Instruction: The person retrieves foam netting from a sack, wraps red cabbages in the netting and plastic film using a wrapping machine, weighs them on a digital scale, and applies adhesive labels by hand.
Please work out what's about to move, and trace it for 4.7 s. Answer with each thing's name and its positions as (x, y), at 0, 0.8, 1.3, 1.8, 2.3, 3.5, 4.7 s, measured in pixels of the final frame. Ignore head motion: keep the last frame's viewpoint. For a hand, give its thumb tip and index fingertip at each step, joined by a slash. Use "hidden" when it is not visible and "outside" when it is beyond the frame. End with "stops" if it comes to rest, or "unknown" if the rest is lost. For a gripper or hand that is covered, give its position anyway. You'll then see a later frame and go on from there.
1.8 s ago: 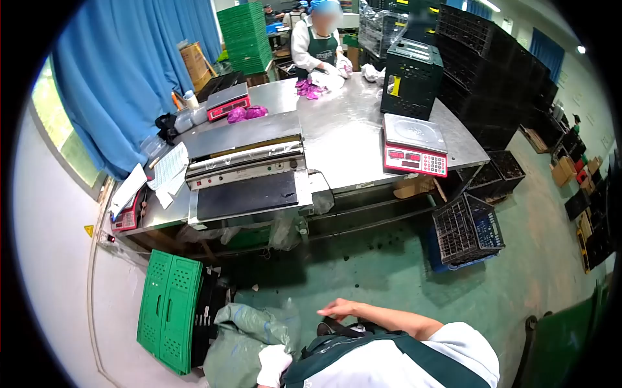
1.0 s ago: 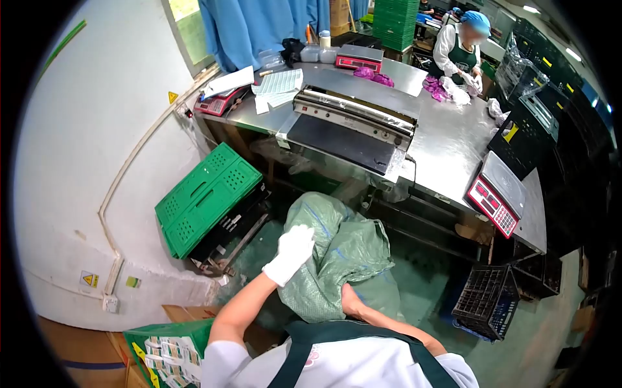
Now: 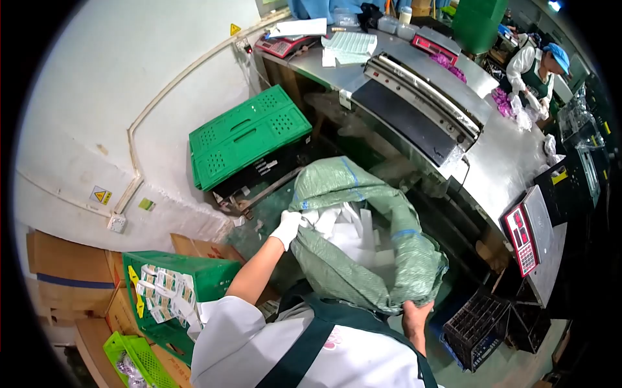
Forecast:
green woven sack: (364, 238) (379, 239) (370, 225) (323, 209) (300, 188) (277, 99) (297, 74)
bunch of white foam netting: hidden hidden hidden hidden (303, 197) (330, 47) (414, 31)
single white foam net strip: hidden hidden hidden hidden hidden (394, 107) (377, 112)
left hand: (300, 215)/(304, 213) (310, 232)/(304, 211) (307, 238)/(306, 213) (264, 216)/(267, 193) (205, 198)/(201, 179) (185, 83)/(173, 74) (228, 29)/(215, 38)
right hand: (404, 297)/(417, 281) (431, 291)/(438, 288) (355, 256)/(349, 242) (311, 258)/(308, 243) (323, 212)/(326, 201) (365, 37)/(362, 26) (425, 46)/(429, 36)

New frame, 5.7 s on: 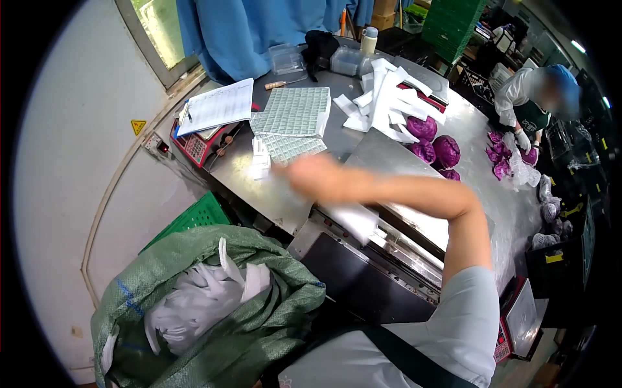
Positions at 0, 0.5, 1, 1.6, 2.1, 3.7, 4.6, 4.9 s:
green woven sack: hidden hidden (210, 344) (202, 375) (243, 339) (315, 342) (311, 345) (267, 324)
single white foam net strip: (352, 219) (408, 92) (401, 120) hidden hidden hidden hidden hidden
red digital scale: (515, 320) (515, 320) (515, 320) (515, 320) (515, 320) (505, 318) (487, 287) (485, 280)
right hand: (300, 181)/(281, 167) (359, 103)/(357, 90) (271, 316)/(237, 288) (210, 313)/(204, 308) (256, 341)/(253, 337) (529, 322)/(522, 329) (514, 292)/(513, 300) (518, 289)/(508, 289)

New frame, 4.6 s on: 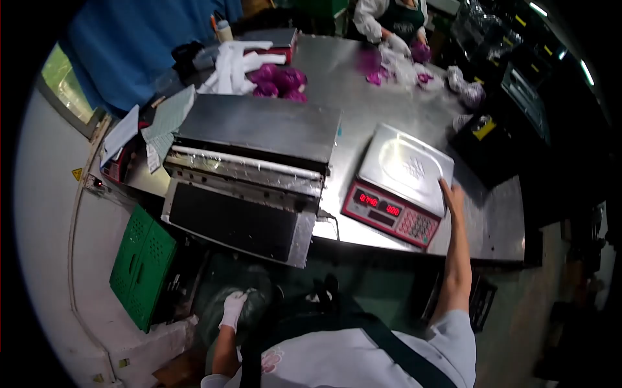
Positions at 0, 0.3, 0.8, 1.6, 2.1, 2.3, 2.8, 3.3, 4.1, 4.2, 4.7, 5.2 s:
green woven sack: (231, 303) (237, 315) (237, 315) (237, 315) (237, 315) (237, 315) (237, 315) (237, 315) (237, 315) (244, 319) (233, 314) (198, 338)
red digital scale: (398, 186) (389, 179) (394, 179) (398, 187) (398, 188) (398, 190) (411, 189) (405, 193) stops
left hand: (246, 297)/(245, 294) (297, 286)/(297, 278) (359, 199)/(346, 190) (364, 193)/(361, 198) (359, 194)/(355, 196) (359, 193)/(357, 197) (375, 192)/(369, 194) (256, 282)/(258, 276) (215, 332)/(207, 347) (212, 336)/(202, 349) (187, 338)/(189, 335) (135, 373)/(131, 370)
right hand: (441, 181)/(449, 193) (443, 175)/(435, 182) (440, 213)/(428, 213) (440, 228)/(438, 225) (438, 224)/(439, 228) (438, 226)/(438, 234) (443, 237)/(441, 240) (414, 269)/(414, 271) (283, 303)/(286, 299) (276, 307)/(280, 302) (253, 311)/(258, 307) (248, 304)/(251, 301)

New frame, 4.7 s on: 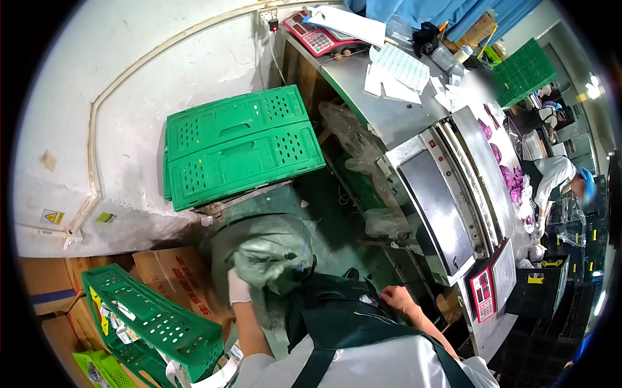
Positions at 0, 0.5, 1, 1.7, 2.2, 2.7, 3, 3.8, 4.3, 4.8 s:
green woven sack: (264, 257) (217, 258) (236, 265) (242, 261) (226, 257) stops
green crate of labels: (151, 325) (151, 325) (151, 325) (151, 325) (151, 325) (151, 325) (150, 354) outside outside outside
left hand: (242, 267)/(244, 265) (125, 268)/(121, 259) (169, 246)/(172, 244) (228, 254)/(220, 253) (278, 294)/(274, 293) (174, 384)/(169, 385) (142, 344)/(140, 346) (168, 370)/(158, 357) outside/(331, 387) (403, 361)/(407, 357)
right hand: (381, 296)/(382, 294) (373, 285)/(373, 283) (386, 289)/(386, 287) (387, 273)/(386, 271) (354, 260)/(355, 260) (279, 289)/(281, 289) (204, 304)/(204, 287) (301, 363)/(299, 355) outside outside

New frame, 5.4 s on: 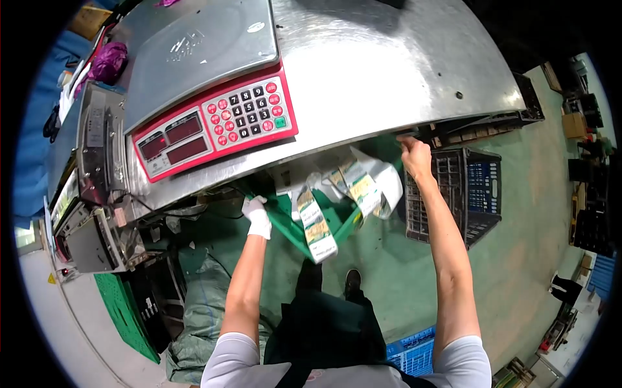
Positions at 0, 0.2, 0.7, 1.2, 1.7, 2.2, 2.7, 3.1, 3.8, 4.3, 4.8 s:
green crate of labels: (321, 199) (324, 183) (312, 177) stops
long strip of adhesive labels: hidden hidden (345, 184) (356, 172) (409, 201) (425, 222) (465, 268) (477, 340) outside outside (139, 380)
left hand: (262, 199)/(259, 193) (273, 182)/(269, 179) (293, 190)/(287, 181) (307, 218)/(307, 210) (344, 235)/(339, 229) (341, 215)/(336, 212) (360, 275)/(359, 269) (379, 366)/(382, 354) unknown
right hand: (401, 149)/(399, 142) (378, 165)/(377, 159) (344, 191)/(355, 186) (357, 168)/(366, 167) (427, 214)/(431, 222) (447, 222)/(447, 230) (501, 271)/(498, 279) (533, 334)/(525, 340) outside/(448, 386) (285, 370)/(299, 364) (216, 300)/(234, 296)

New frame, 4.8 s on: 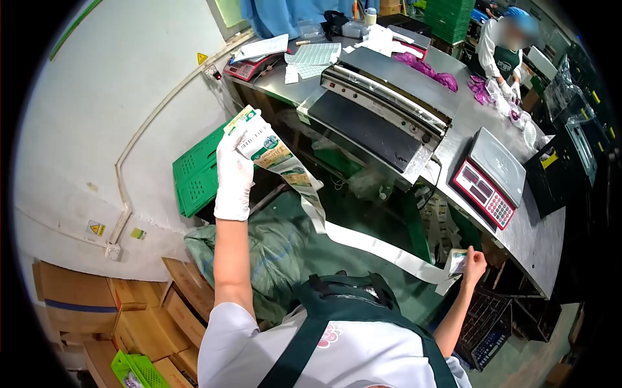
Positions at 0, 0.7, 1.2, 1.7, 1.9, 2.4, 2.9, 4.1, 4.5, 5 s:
long strip of adhesive labels: (326, 225) (313, 102) (282, 102) (287, 82) (283, 82) (280, 89) (287, 94) (287, 101) (296, 101) (307, 86)
left hand: (243, 126)/(248, 115) (275, 31)/(277, 27) (224, 58)/(237, 61) (283, 90)/(291, 89) (278, 85)/(283, 81) (257, 75)/(260, 72) (258, 75)/(259, 73) (239, 41)/(251, 37) (249, 32)/(252, 26) (297, 119)/(301, 116)
right hand: (470, 247)/(470, 253) (329, 155)/(325, 141) (309, 119)/(306, 116) (281, 64)/(283, 66) (282, 61)/(281, 68) (291, 96)/(290, 96) (304, 109)/(303, 107) (361, 204)/(366, 207) (369, 207)/(370, 206) (321, 55)/(309, 59)

